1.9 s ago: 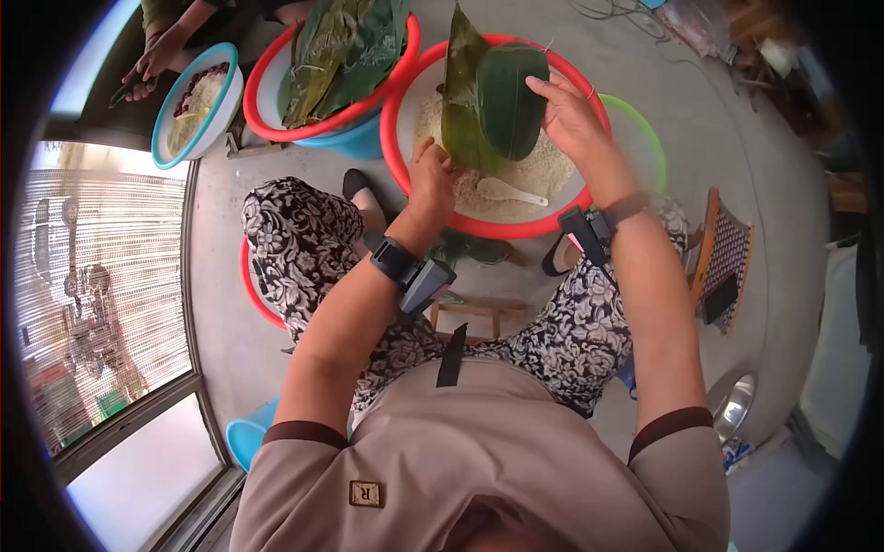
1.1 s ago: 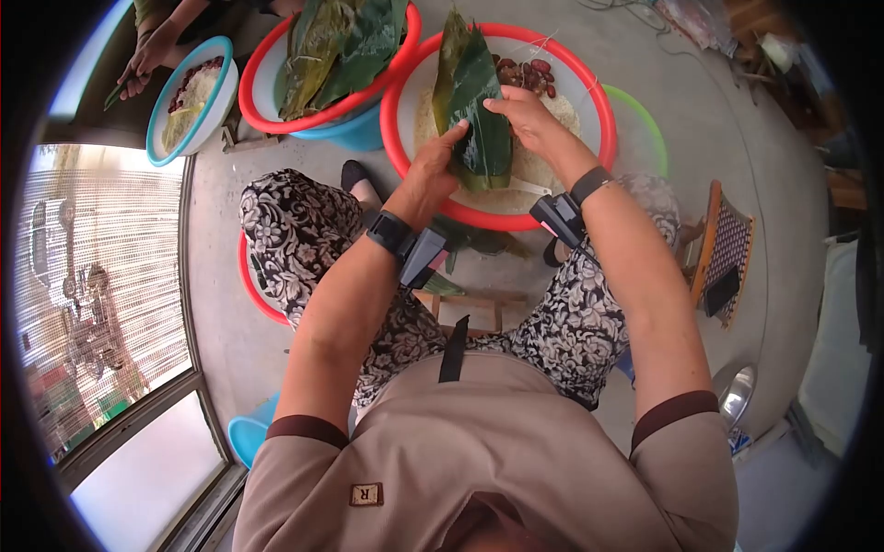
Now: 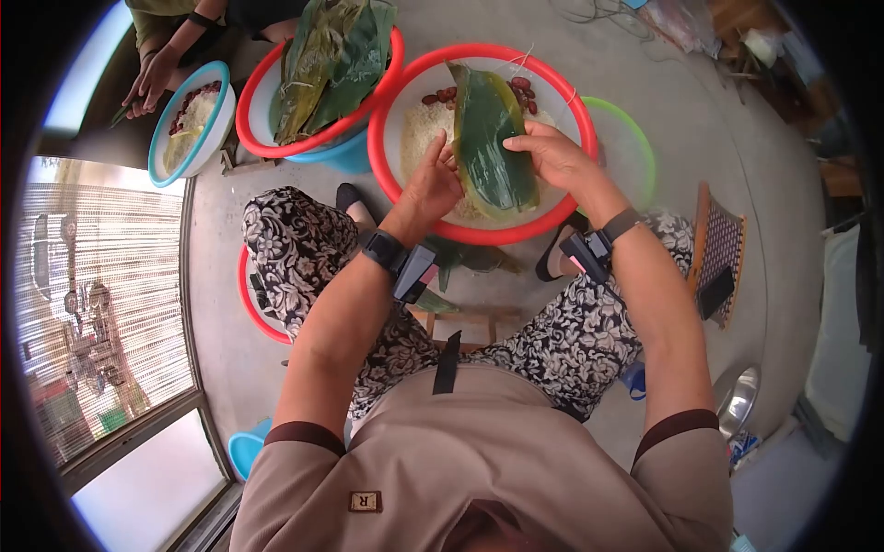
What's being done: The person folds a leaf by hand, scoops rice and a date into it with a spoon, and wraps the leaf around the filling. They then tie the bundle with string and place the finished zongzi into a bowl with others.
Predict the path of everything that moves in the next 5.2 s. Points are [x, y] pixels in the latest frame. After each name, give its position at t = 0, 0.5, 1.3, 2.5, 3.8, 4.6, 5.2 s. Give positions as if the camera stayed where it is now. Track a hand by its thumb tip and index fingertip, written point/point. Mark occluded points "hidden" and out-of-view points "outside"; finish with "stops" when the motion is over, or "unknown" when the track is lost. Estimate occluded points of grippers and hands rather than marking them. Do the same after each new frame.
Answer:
stacked green bamboo leaves: [493, 144] [496, 145] [490, 122] [462, 144] [446, 135] [457, 147] [464, 139]
left hand: [447, 134]/[468, 140] [450, 93]/[457, 97] [472, 109]/[490, 106] [461, 165]/[477, 159] [461, 166]/[464, 149] [451, 149]/[472, 146] [461, 169]/[469, 151]
right hand: [507, 140]/[497, 130] [541, 177]/[522, 157] [522, 129]/[509, 114] [498, 173]/[498, 165] [491, 184]/[475, 155] [499, 179]/[484, 170] [524, 136]/[515, 126]

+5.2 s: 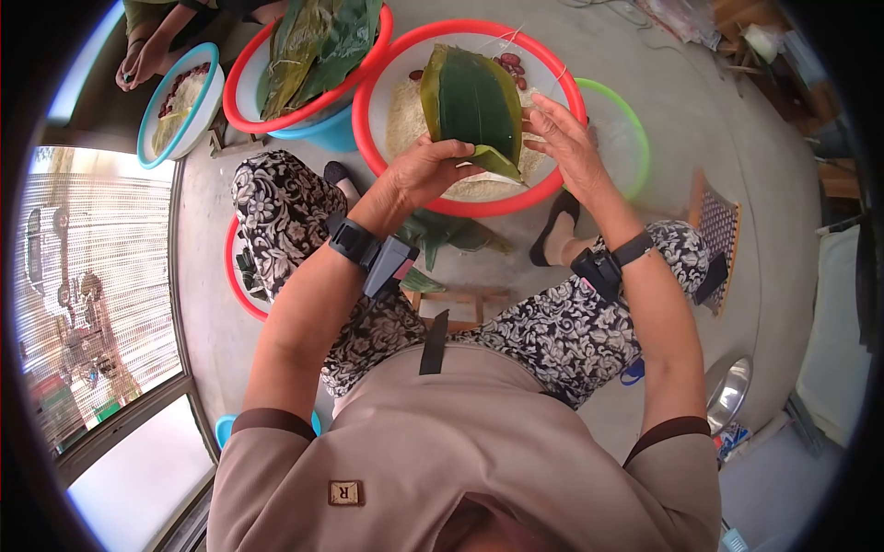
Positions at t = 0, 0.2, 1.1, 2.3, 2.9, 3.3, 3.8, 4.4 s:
stacked green bamboo leaves: [472, 110] [511, 152] [493, 149] [506, 177] [493, 178] [492, 176] [490, 187] [491, 207]
left hand: [469, 144]/[477, 124] [505, 174]/[515, 150] [469, 122]/[474, 110] [466, 118]/[454, 99] [482, 138]/[473, 119] [486, 143]/[479, 132] [485, 152]/[479, 132] [505, 162]/[504, 136]
right hand: [541, 110]/[529, 99] [530, 123]/[519, 117] [511, 126]/[501, 125] [524, 117]/[518, 119] [515, 116]/[511, 124] [515, 113]/[512, 123] [514, 119]/[521, 128] [513, 120]/[505, 135]

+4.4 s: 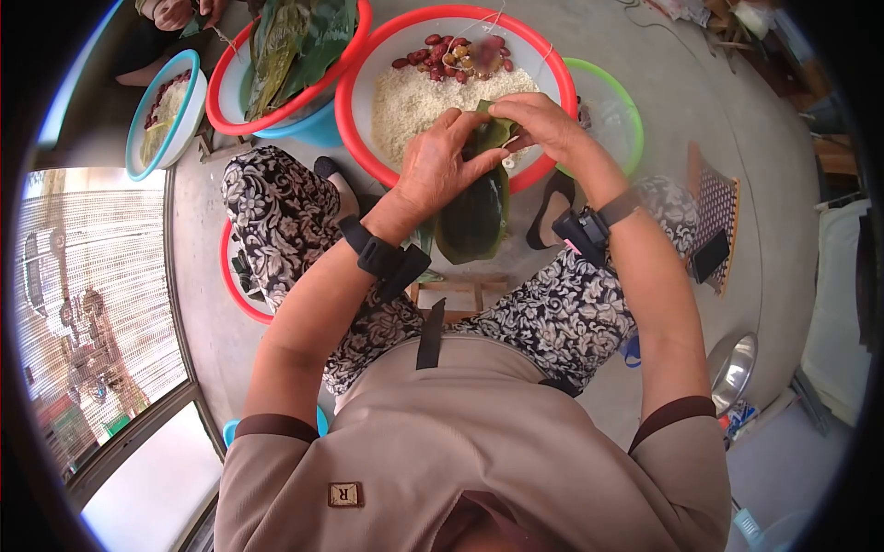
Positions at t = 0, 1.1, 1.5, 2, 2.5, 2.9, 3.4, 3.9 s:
stacked green bamboo leaves: [475, 190] [466, 167] [451, 159] [416, 140] [447, 136] [472, 125] [486, 126] [491, 128]
left hand: [487, 144]/[483, 119] [422, 98]/[460, 105] [401, 92]/[437, 97] [355, 79]/[393, 75] [368, 72]/[401, 65] [393, 65]/[424, 59] [406, 61]/[435, 57] [412, 66]/[445, 66]
right hand: [492, 102]/[485, 117] [467, 122]/[473, 131] [471, 102]/[473, 117] [492, 169]/[497, 158] [499, 142]/[495, 143] [544, 153]/[530, 148] [524, 140]/[507, 129] [487, 128]/[465, 119]

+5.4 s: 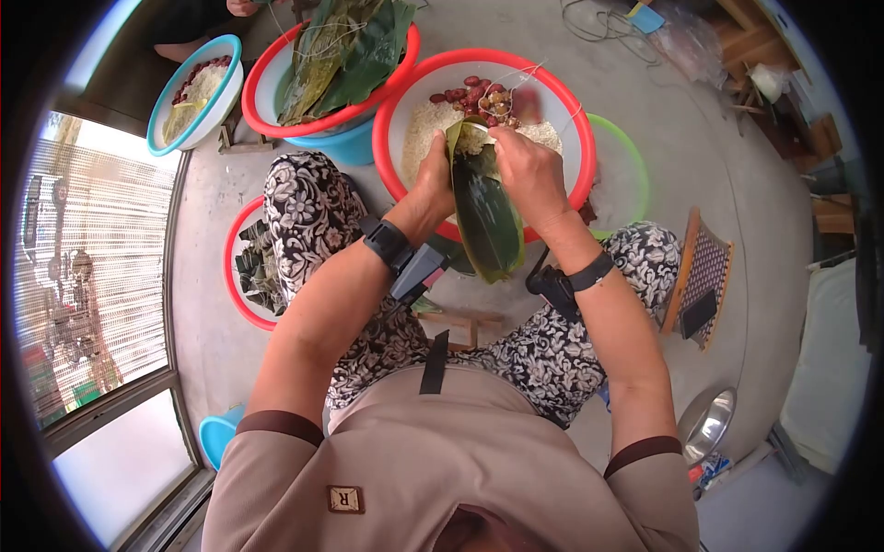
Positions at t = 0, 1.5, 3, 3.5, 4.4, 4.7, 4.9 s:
stacked green bamboo leaves: [483, 200] [423, 197] [455, 206] [445, 204] [450, 200] [454, 198] [460, 198]
white plastic spoon: [482, 134] [485, 154] [480, 131] [481, 171] [483, 158] stops
brown date: hidden hidden hidden hidden [515, 122] [501, 107] [459, 116]
left hand: [436, 133]/[478, 135] [373, 133]/[414, 132] [417, 130]/[460, 141] [403, 129]/[450, 145] [409, 127]/[452, 142] [408, 125]/[453, 139] [410, 126]/[454, 132]
right hand: [501, 148]/[495, 132] [501, 157]/[488, 155] [510, 138]/[504, 134] [493, 177]/[500, 178] [524, 136]/[526, 129] [506, 119]/[514, 111] [468, 126]/[474, 112]

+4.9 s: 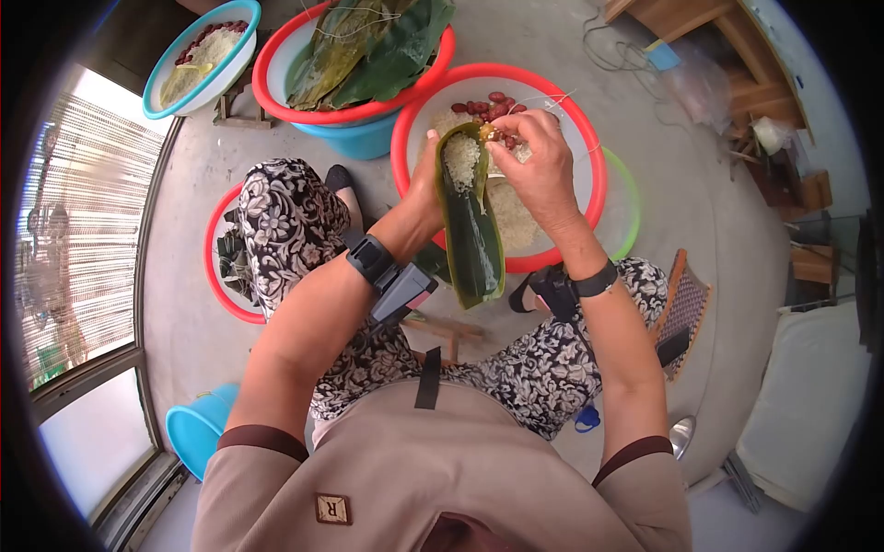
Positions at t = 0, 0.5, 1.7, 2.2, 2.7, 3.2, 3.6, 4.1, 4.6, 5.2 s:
stacked green bamboo leaves: [470, 214] [478, 233] [451, 212] [437, 216] [443, 209] [472, 216] [474, 215] [463, 210] [442, 206] [472, 215]
white plastic spoon: [495, 175] hidden [495, 188] [502, 180] [491, 184] [497, 142] [484, 143] [499, 178] [495, 177] [502, 141]
brown date: [488, 132] [464, 160] [438, 149] [425, 154] [427, 150] [451, 156] hidden hidden hidden hidden
left hand: [427, 130]/[473, 144] [438, 140]/[485, 151] [410, 128]/[450, 143] [404, 133]/[441, 152] [398, 131]/[439, 143] [442, 143]/[471, 145] [439, 143]/[470, 142] [428, 133]/[463, 141] [405, 129]/[433, 133] [428, 135]/[472, 140]
right hand: [496, 145]/[505, 132] [472, 168]/[473, 159] [508, 191]/[512, 187] [511, 179]/[510, 174] [506, 184]/[498, 183] [526, 153]/[515, 143] [504, 169]/[500, 152] [515, 175]/[513, 172] [515, 176]/[505, 173] [526, 157]/[523, 143]

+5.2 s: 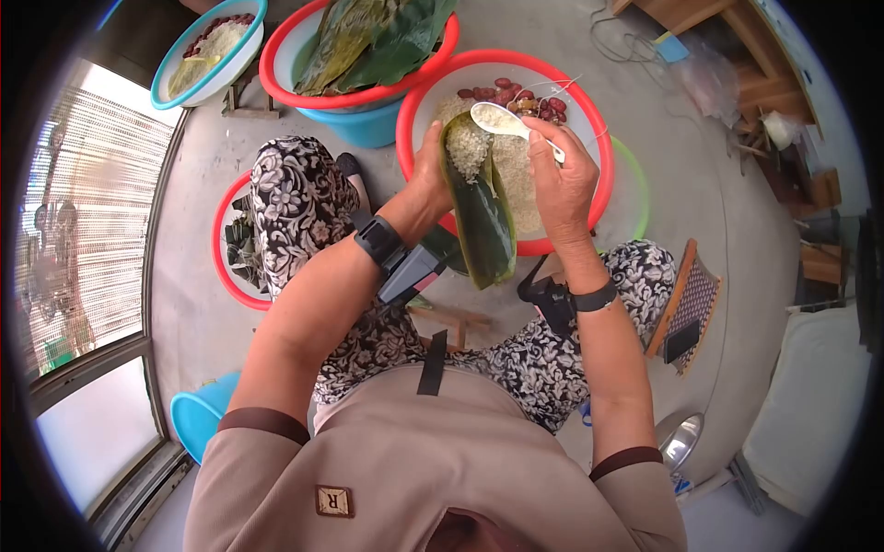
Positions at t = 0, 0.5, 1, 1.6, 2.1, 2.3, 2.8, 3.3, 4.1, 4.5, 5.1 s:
stacked green bamboo leaves: [479, 199] [480, 202] [481, 198] [484, 191] [486, 201] [487, 198] [482, 195] [477, 202] [491, 158] [523, 98] [522, 53]
white plastic spoon: [508, 124] [498, 136] [493, 143] [523, 138] [527, 138] [526, 139] [518, 148] [526, 129] [515, 127] stops
left hand: [435, 120]/[479, 124] [437, 122]/[483, 130] [430, 119]/[478, 123] [424, 110]/[480, 116] [450, 107]/[498, 127] [449, 106]/[499, 128] [446, 105]/[492, 125] [455, 106]/[502, 127] [463, 95]/[502, 106] [466, 79]/[500, 85] [471, 53]/[476, 53]
right hand: [532, 138]/[530, 125] [525, 139]/[516, 134] [522, 143]/[511, 138] [497, 169]/[505, 178] [514, 158]/[519, 173] [532, 143]/[535, 119] [513, 167]/[522, 115] [496, 189]/[488, 180] [494, 170]/[505, 157] [497, 120]/[516, 101] [514, 83]/[585, 44]

